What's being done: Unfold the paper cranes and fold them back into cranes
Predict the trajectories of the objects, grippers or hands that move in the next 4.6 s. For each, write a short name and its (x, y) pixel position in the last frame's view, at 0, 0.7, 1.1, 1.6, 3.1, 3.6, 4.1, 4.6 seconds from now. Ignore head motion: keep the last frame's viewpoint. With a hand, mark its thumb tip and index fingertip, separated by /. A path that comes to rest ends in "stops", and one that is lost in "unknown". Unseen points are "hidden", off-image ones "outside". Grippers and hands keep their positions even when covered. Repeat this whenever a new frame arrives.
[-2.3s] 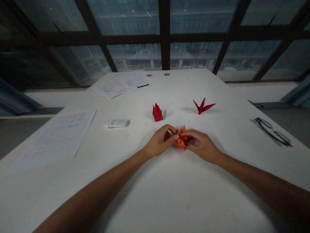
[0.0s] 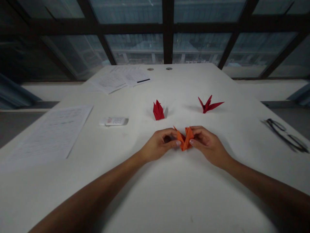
orange origami paper: (185, 139) (183, 138) (183, 145) (185, 145) (183, 147) (185, 140) stops
left hand: (183, 142)/(181, 141) (182, 143)/(177, 143) (182, 146)/(180, 147) (184, 148)/(184, 147) (184, 140)/(179, 143) (182, 137)/(175, 129) (187, 148)/(183, 140) (186, 146)/(181, 142)
right hand: (190, 141)/(189, 137) (191, 144)/(190, 144) (188, 148)/(180, 142) (185, 155)/(179, 136) (187, 144)/(185, 139) (185, 146)/(188, 143) (187, 144)/(191, 140) (187, 146)/(187, 138)

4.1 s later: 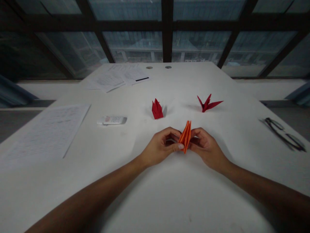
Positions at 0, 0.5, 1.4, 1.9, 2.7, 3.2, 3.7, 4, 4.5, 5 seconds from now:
orange origami paper: (186, 137) (185, 137) (185, 135) (183, 135) (178, 141) (182, 146) (191, 136) (190, 136) (179, 134) (183, 144)
left hand: (186, 147)/(182, 139) (185, 145)/(180, 142) (183, 140)/(182, 139) (183, 144)/(182, 123) (173, 128)/(169, 120) (180, 137)/(179, 126) (179, 133)/(180, 140) (184, 141)/(182, 148) (185, 144)/(183, 141) (183, 144)/(181, 140)
right hand: (186, 144)/(190, 139) (186, 146)/(186, 137) (186, 142)/(186, 142) (188, 143)/(187, 131) (188, 149)/(185, 156) (184, 144)/(182, 137) (194, 135)/(191, 132) (195, 131)/(197, 134) (186, 146)/(181, 135) (184, 146)/(183, 143)

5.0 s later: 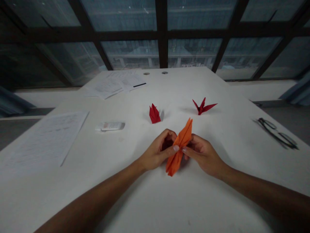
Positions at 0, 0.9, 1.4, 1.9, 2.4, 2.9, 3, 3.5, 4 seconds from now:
orange origami paper: (180, 147) (183, 147) (181, 150) (177, 150) (179, 151) (181, 153) (181, 152) (178, 154) (177, 156)
left hand: (179, 147)/(178, 143) (179, 149)/(186, 137) (182, 149)/(179, 146) (179, 146)/(175, 142) (176, 154)/(181, 141) (179, 155)/(173, 150) (181, 154)/(173, 151) (181, 158)/(184, 145) (179, 159)/(175, 151)
right hand: (181, 149)/(181, 146) (183, 145)/(183, 143) (185, 148)/(179, 139) (184, 149)/(186, 148) (186, 146)/(184, 138) (185, 150)/(183, 140) (184, 151)/(183, 142) (183, 154)/(179, 147) (183, 155)/(179, 150)

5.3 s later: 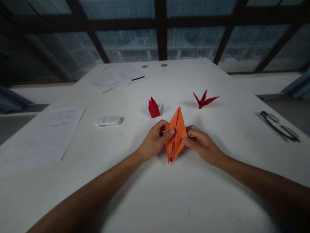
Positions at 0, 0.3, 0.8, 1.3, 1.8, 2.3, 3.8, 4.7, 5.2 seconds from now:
orange origami paper: (176, 136) (178, 136) (177, 136) (178, 140) (179, 142) (184, 140) (178, 134) (180, 125) (181, 127)
left hand: (176, 130)/(170, 132) (181, 141)/(174, 132) (178, 131)/(172, 126) (175, 132)/(169, 115) (178, 136)/(177, 118) (176, 133)/(179, 130) (160, 126)/(160, 127) (168, 126)/(161, 123) (176, 137)/(171, 121)
right hand: (183, 140)/(183, 142) (184, 135)/(186, 138) (184, 138)/(182, 126) (185, 139)/(189, 136) (182, 145)/(186, 140) (190, 135)/(191, 138) (194, 128)/(195, 129) (200, 125)/(204, 117) (192, 130)/(192, 126)

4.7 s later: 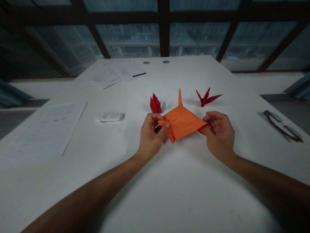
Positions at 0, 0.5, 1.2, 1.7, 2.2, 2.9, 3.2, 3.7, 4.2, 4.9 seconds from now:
orange origami paper: (182, 122) (183, 124) (179, 129) (180, 137) (182, 131) (180, 130) (184, 131) (182, 136) (182, 136) (184, 139)
left hand: (170, 124)/(163, 120) (178, 135)/(173, 118) (181, 133)/(173, 122) (178, 131)/(179, 127) (188, 142)/(177, 131) (175, 127)/(175, 133) (178, 136)/(179, 135) (176, 128)/(173, 129) (176, 131)/(178, 125) (178, 134)/(180, 126)
right hand: (202, 123)/(207, 115) (194, 128)/(194, 124) (183, 155)/(176, 154) (189, 136)/(188, 125) (191, 137)/(185, 134) (188, 133)/(188, 128) (192, 131)/(189, 121) (188, 133)/(186, 129) (191, 141)/(186, 125) (191, 139)/(189, 134)

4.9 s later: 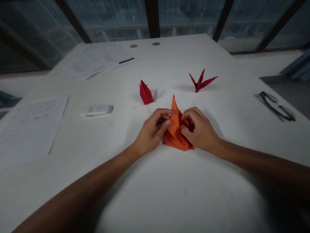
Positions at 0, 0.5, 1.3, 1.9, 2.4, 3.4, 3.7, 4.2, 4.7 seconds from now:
orange origami paper: (177, 127) (178, 123) (177, 129) (174, 124) (176, 120) (168, 127) (174, 128) (172, 130) (174, 121)
left hand: (171, 122)/(173, 114) (163, 118)/(169, 104) (173, 124)/(169, 124) (163, 119)/(156, 107) (156, 118)/(164, 113) (152, 106)/(154, 106) (172, 134)/(179, 124) (159, 130)/(168, 116) (143, 122)/(154, 114)
right hand: (185, 127)/(182, 122) (189, 118)/(190, 119) (188, 118)/(187, 114) (189, 117)/(188, 112) (194, 112)/(187, 113) (188, 120)/(186, 106) (188, 118)/(177, 108) (180, 130)/(171, 117) (198, 117)/(179, 113)

